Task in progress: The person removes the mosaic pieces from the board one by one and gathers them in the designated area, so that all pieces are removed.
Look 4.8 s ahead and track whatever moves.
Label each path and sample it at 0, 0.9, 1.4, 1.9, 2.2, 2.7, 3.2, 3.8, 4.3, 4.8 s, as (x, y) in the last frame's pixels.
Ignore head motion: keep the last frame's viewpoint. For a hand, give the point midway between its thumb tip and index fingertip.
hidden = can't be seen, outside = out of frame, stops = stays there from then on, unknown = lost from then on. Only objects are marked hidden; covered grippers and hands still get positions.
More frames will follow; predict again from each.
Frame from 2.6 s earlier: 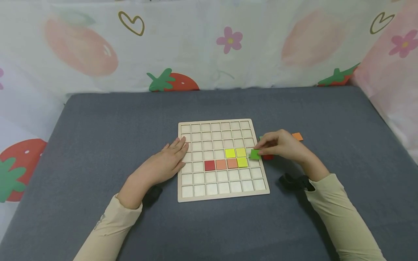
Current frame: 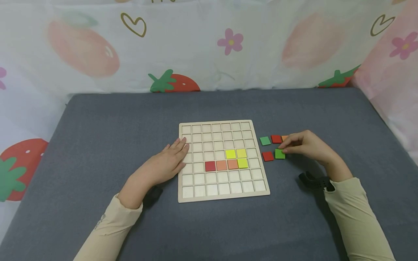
right hand: (273, 149) (272, 148) (272, 148) (272, 147) (268, 146) (258, 145) (247, 146) (238, 147) (232, 147) (229, 147)

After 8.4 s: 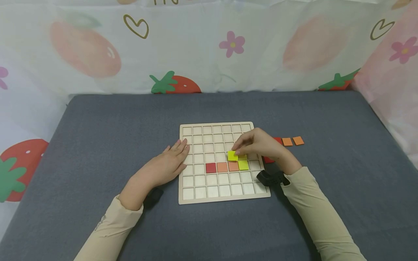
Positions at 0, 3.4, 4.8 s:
bright yellow square tile: (233, 156) (274, 155) (286, 153)
right hand: (230, 151) (269, 149) (279, 146)

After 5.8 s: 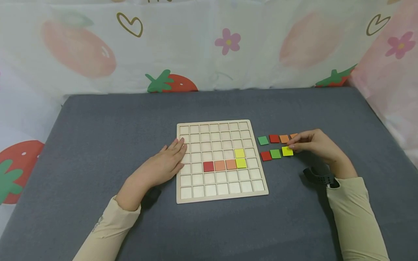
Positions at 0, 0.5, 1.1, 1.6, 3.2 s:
right hand: (281, 145) (280, 146) (281, 145) (282, 144) (268, 143)

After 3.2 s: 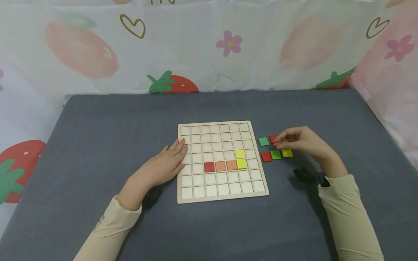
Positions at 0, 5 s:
right hand: (269, 144) (237, 150)

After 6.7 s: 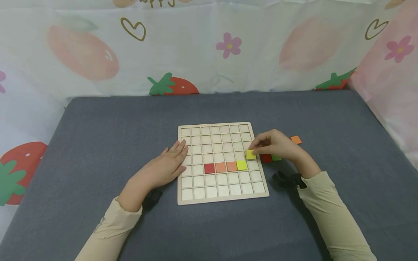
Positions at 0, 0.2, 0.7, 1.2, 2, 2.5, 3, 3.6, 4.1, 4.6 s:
pale yellow square tile: (251, 154) (252, 154) (256, 153) (263, 152) (279, 150) (287, 151) (293, 151) (300, 150) stops
right hand: (246, 150) (247, 150) (251, 149) (257, 148) (272, 146) (280, 146) (285, 146) (291, 146) stops

